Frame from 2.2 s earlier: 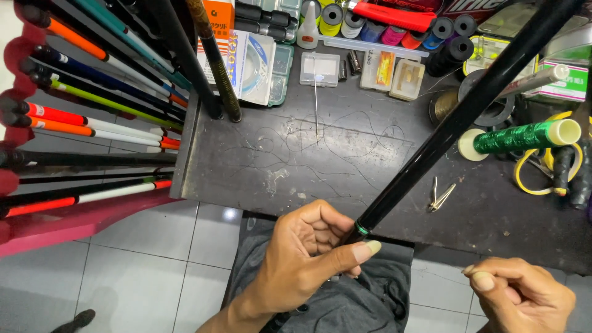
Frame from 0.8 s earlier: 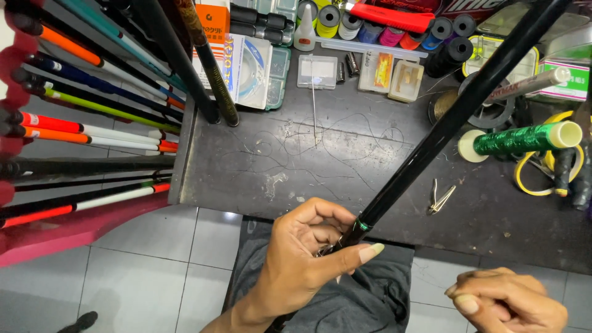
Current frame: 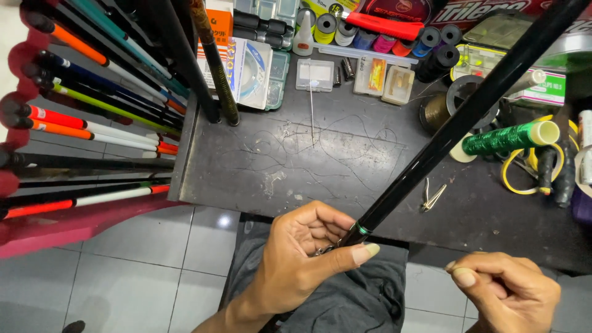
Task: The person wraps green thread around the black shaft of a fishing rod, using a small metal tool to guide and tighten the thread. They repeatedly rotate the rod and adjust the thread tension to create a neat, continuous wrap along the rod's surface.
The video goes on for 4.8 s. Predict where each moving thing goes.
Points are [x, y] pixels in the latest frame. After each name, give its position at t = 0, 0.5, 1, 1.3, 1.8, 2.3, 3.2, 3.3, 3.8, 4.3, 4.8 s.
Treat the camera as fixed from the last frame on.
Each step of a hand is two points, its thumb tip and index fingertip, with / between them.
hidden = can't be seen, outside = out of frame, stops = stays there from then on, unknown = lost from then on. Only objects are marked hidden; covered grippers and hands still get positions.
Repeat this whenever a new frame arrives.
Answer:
black fishing rod: [437, 150] [448, 151] [449, 151] [451, 154] [457, 161] [447, 159] [438, 158] [442, 160] [450, 167] [455, 168] [461, 176]
strand of green thread: [363, 230] [370, 233] [373, 234] [375, 236] [378, 241] [371, 238] [368, 236] [369, 238] [376, 245] [377, 247] [383, 252]
left hand: [370, 254]/[356, 231] [365, 247]/[373, 243] [374, 247]/[371, 237] [373, 245]/[382, 240] [381, 258]/[370, 242] [379, 265]/[365, 234] [375, 256]/[359, 236] [375, 259]/[361, 239] [373, 256]/[376, 253] [381, 271]/[370, 251] [387, 276]/[387, 248]
right hand: [452, 267]/[453, 267] [443, 256]/[446, 258] [437, 253]/[439, 254] [435, 253]/[437, 253] [437, 257]/[439, 257] [442, 258]/[443, 261] [446, 268]/[449, 272] [444, 265]/[446, 269] [436, 263]/[438, 264] [433, 266]/[434, 267] [432, 266]/[433, 266]

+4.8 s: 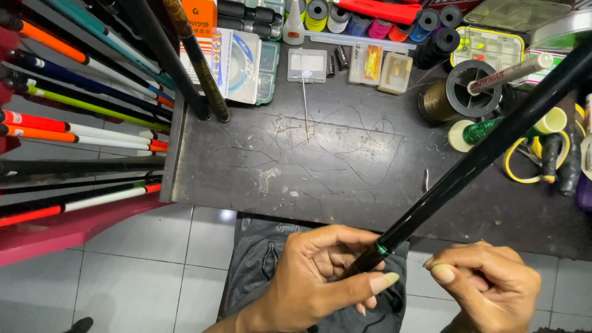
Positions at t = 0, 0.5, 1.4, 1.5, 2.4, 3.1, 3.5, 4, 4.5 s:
black fishing rod: [462, 172] [459, 168] [458, 166] [458, 167] [461, 167] [420, 145] [432, 154] [430, 157] [439, 158]
strand of green thread: [382, 250] [376, 248] [373, 249] [375, 248] [382, 248] [358, 226] [362, 238] [358, 242] [362, 243]
left hand: [385, 280]/[385, 248] [370, 264]/[383, 251] [378, 272]/[373, 263] [376, 267]/[383, 265] [385, 266]/[377, 238] [360, 249]/[357, 215] [362, 259]/[364, 219] [363, 265]/[356, 249] [368, 268]/[358, 250]
right hand: [432, 265]/[434, 264] [434, 265]/[436, 263] [434, 264]/[435, 264] [434, 264]/[434, 264] [450, 219]/[434, 238] [408, 271]/[403, 274] [424, 257]/[420, 258] [434, 254]/[431, 254] [434, 253]/[431, 257]

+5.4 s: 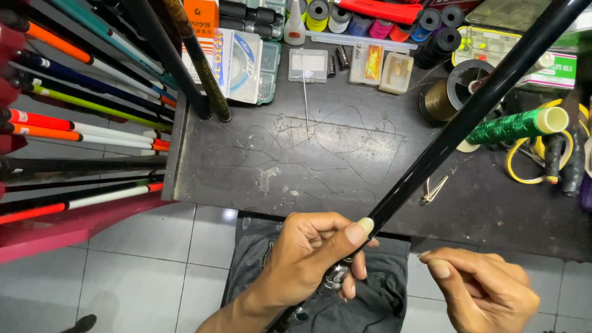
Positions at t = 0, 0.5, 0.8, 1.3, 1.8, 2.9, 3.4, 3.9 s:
left hand: [367, 228]/[367, 257] [365, 231]/[365, 254] [353, 230]/[361, 257] [367, 263]/[343, 247] [362, 257]/[359, 252] [362, 257]/[369, 252] [367, 257]/[375, 260] [369, 264]/[355, 252]
right hand: [432, 255]/[430, 258] [454, 264]/[446, 269] [410, 274]/[405, 278] [425, 266]/[433, 262] [429, 267]/[437, 264] [435, 256]/[448, 253] stops

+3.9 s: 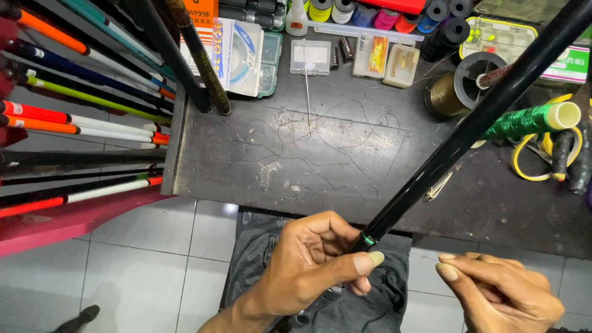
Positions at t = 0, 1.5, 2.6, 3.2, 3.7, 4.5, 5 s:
black fishing rod: [446, 157] [434, 149] [450, 165] [454, 166] [458, 171] [453, 173] [451, 172]
strand of green thread: [368, 240] [366, 229] [375, 242] [378, 242] [381, 246] [379, 247] [377, 246]
left hand: [372, 263]/[357, 250] [376, 259]/[355, 232] [380, 270]/[362, 248] [382, 272]/[368, 243] [378, 265]/[387, 252] [378, 266]/[379, 243] [380, 266]/[383, 247]
right hand: [439, 257]/[453, 253] [456, 280]/[464, 275] [434, 260]/[448, 259] [423, 261]/[438, 257] [415, 260]/[430, 257] [418, 257]/[432, 255] [409, 253]/[421, 252]

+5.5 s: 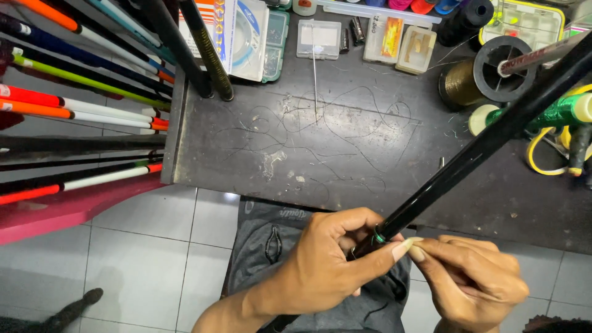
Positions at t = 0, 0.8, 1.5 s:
black fishing rod: [461, 165] [358, 127] [317, 111]
strand of green thread: [379, 238] [306, 219] [274, 204]
left hand: [404, 249]/[399, 248] [327, 222]/[321, 229] [294, 203]/[291, 215]
right hand: [408, 244]/[418, 242] [357, 160]/[354, 153] [313, 82]/[325, 90]

